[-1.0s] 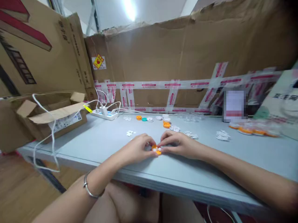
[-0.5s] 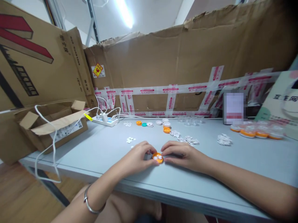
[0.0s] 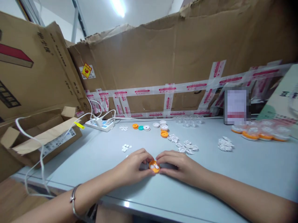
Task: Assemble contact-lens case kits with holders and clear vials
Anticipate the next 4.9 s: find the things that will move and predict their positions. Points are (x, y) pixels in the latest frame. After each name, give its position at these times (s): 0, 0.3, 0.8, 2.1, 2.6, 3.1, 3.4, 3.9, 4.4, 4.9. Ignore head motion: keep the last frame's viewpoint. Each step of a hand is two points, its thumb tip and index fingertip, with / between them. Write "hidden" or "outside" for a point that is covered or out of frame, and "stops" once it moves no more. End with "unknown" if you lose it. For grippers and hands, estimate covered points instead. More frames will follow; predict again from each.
orange cap with white gears: (155, 167) (153, 160) (154, 158) (154, 157) (150, 150) (148, 145) (148, 145) (153, 146) (157, 139) (156, 138)
white round collar: (164, 128) (164, 128) (164, 128) (164, 128) (163, 127) (159, 132) (150, 129) (147, 133) (152, 140) (153, 139)
left hand: (154, 173)/(155, 166) (153, 165)/(154, 160) (152, 160)/(157, 156) (151, 160)/(156, 155) (149, 154)/(154, 148) (147, 128)/(152, 126) (150, 129)/(147, 131) (150, 135)/(145, 136) (153, 145)/(155, 137) (155, 145)/(155, 137)
right hand: (160, 172)/(155, 168) (158, 164)/(154, 160) (162, 163)/(154, 157) (160, 150)/(158, 145) (161, 128)/(165, 124) (159, 126)/(156, 130) (156, 130)/(155, 134) (152, 153)/(151, 146) (155, 145)/(156, 136) (155, 145)/(155, 138)

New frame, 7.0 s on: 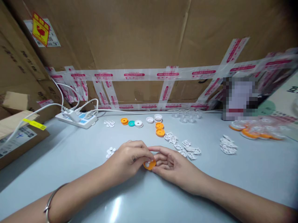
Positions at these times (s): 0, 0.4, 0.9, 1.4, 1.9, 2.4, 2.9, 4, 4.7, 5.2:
orange cap with white gears: (149, 164) (150, 164) (150, 164) (148, 163) (150, 156) (154, 149) (153, 154) (156, 153) (158, 155) hidden
white round collar: (138, 154) (138, 154) (138, 154) (138, 154) (138, 154) (141, 147) (148, 150) (153, 153) (152, 154) (144, 150)
left hand: (148, 156)/(155, 163) (148, 157)/(153, 161) (148, 158)/(147, 155) (149, 159)/(145, 154) (142, 142)/(143, 144) (141, 155)/(146, 146) (144, 156)/(151, 147) (149, 157)/(156, 150) (151, 161)/(155, 153) (144, 157)/(149, 150)
right hand: (149, 171)/(144, 152) (150, 170)/(145, 154) (149, 168)/(138, 158) (148, 171)/(140, 154) (149, 162)/(144, 148) (153, 153)/(151, 142) (150, 159)/(146, 147) (151, 160)/(154, 151) (153, 163)/(157, 152) (162, 147)/(164, 142)

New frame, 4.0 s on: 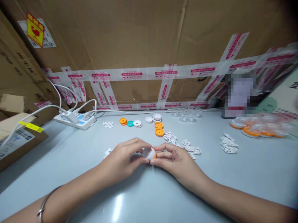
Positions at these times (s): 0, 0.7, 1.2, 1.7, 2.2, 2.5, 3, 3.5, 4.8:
white round collar: (150, 154) (149, 156) (140, 152) (136, 146) (134, 144) stops
white lens holder stem: hidden hidden hidden (223, 136) (195, 119) (155, 153) (147, 144) (149, 147) (149, 155)
white perforated lens basket: hidden hidden hidden hidden hidden hidden (172, 139) (174, 139) (151, 153)
left hand: (147, 158)/(154, 151) (149, 162)/(153, 154) (142, 158)/(147, 151) (137, 150)/(142, 148) (144, 153)/(145, 136) (151, 160)/(154, 153) (141, 148)/(142, 150) (142, 150)/(144, 151) (145, 154)/(146, 159)
right hand: (149, 161)/(153, 152) (150, 164)/(155, 153) (160, 148)/(163, 143) (223, 136)/(226, 135) (194, 118)/(198, 118) (152, 157)/(161, 155) (173, 127)/(176, 131) (173, 134)/(174, 136) (156, 158)/(152, 155)

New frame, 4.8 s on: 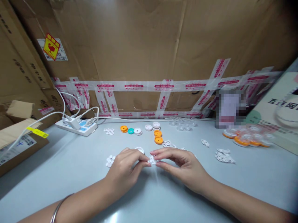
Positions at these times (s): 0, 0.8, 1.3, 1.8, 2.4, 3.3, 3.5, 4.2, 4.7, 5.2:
white round collar: (139, 151) (139, 151) (139, 151) (139, 151) (139, 151) (139, 151) (139, 151) (139, 151) (144, 157) (150, 168)
white lens holder stem: (151, 161) (154, 168) (154, 161) (153, 159) (153, 158) (153, 163) (153, 163) (155, 163) (158, 151) (151, 165)
white perforated lens basket: (153, 159) (156, 167) (159, 159) (156, 157) (156, 156) hidden hidden hidden hidden hidden
white perforated lens basket: (166, 144) (166, 144) (166, 144) (166, 144) (168, 146) (157, 162) (158, 163) (159, 162) (160, 149) (156, 151)
left hand: (147, 160)/(148, 165) (147, 166)/(151, 174) (149, 165)/(152, 164) (147, 160)/(150, 162) (147, 160)/(149, 161) (148, 163)/(151, 165) (148, 163)/(151, 167) (150, 166)/(152, 166) (146, 163)/(145, 158) (152, 174)/(155, 166)
right hand: (157, 164)/(154, 161) (168, 179)/(154, 176) (158, 163)/(154, 157) (170, 145)/(170, 143) (168, 149)/(166, 143) (158, 168)/(158, 164) (157, 170)/(160, 166) (155, 169)/(160, 158) (160, 153)/(155, 146) (154, 164)/(153, 166)

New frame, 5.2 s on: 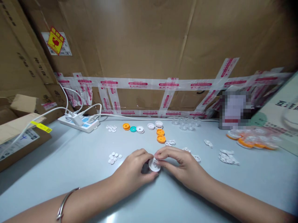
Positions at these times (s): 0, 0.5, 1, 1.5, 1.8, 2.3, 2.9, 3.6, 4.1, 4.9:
orange cap with white gears: hidden hidden hidden (159, 160) (156, 158) (154, 157) (156, 161) (150, 156) (150, 157) (151, 161)
white round collar: (155, 165) (154, 166) (153, 161) (155, 155) (154, 154) (153, 152) (155, 156) (153, 156) (154, 157) (155, 162)
white lens holder stem: (155, 163) (153, 163) (153, 155) (154, 147) (153, 145) (153, 145) (157, 148) (159, 154) (159, 156) (161, 162)
white perforated lens basket: (160, 149) (157, 151) (154, 153) (154, 145) (153, 143) (153, 143) (158, 147) (160, 153) (161, 155) (162, 161)
clear plastic vial: hidden hidden hidden hidden (202, 124) (199, 124) (192, 116) (163, 151) (164, 152) (165, 159)
left hand: (156, 172)/(159, 164) (155, 172)/(158, 167) (157, 168)/(158, 164) (156, 157)/(151, 148) (155, 155)/(153, 148) (153, 153)/(153, 147) (157, 158)/(156, 150) (159, 162)/(158, 152) (160, 162)/(160, 154) (163, 167)/(164, 161)
right hand: (158, 162)/(157, 164) (159, 165)/(154, 171) (157, 158)/(156, 149) (157, 163)/(163, 155) (162, 153)/(164, 144) (198, 127)/(193, 121) (199, 118)/(199, 111) (168, 154)/(158, 148) (167, 156)/(159, 150) (173, 164)/(162, 160)

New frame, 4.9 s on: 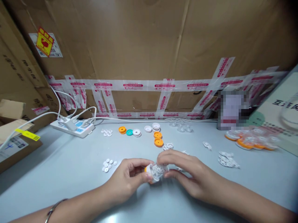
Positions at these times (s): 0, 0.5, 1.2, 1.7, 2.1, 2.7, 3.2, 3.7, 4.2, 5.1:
orange cap with white gears: (146, 170) (148, 171) (153, 167) (157, 165) (153, 177) (153, 170) (156, 176) (157, 178) (159, 180) hidden
white round collar: (150, 173) (151, 174) (152, 162) (157, 159) (153, 169) (154, 164) (154, 169) (154, 170) (156, 172) (153, 177)
white lens holder stem: (156, 170) (160, 170) (151, 154) (155, 148) (150, 157) (150, 153) (151, 157) (151, 158) (152, 160) (152, 164)
white perforated lens basket: (158, 170) (161, 169) (151, 152) (155, 145) (150, 154) (150, 151) (150, 155) (151, 156) (152, 158) (152, 162)
clear plastic vial: (160, 170) (163, 171) (152, 156) (157, 151) (152, 162) (151, 158) (152, 161) (153, 163) (155, 166) (152, 172)
left hand: (158, 177)/(160, 169) (160, 180)/(158, 170) (151, 163)/(148, 159) (141, 146)/(138, 138) (137, 149)/(149, 138) (143, 148)/(144, 143) (156, 172)/(160, 154) (156, 173)/(161, 164) (157, 177)/(164, 170) (156, 189)/(157, 171)
right hand: (169, 173)/(157, 170) (161, 177)/(160, 169) (150, 170)/(155, 161) (157, 165)/(154, 153) (157, 173)/(160, 156) (156, 169)/(164, 151) (160, 172)/(161, 156) (160, 171)/(150, 179) (164, 175)/(153, 180) (155, 190)/(139, 169)

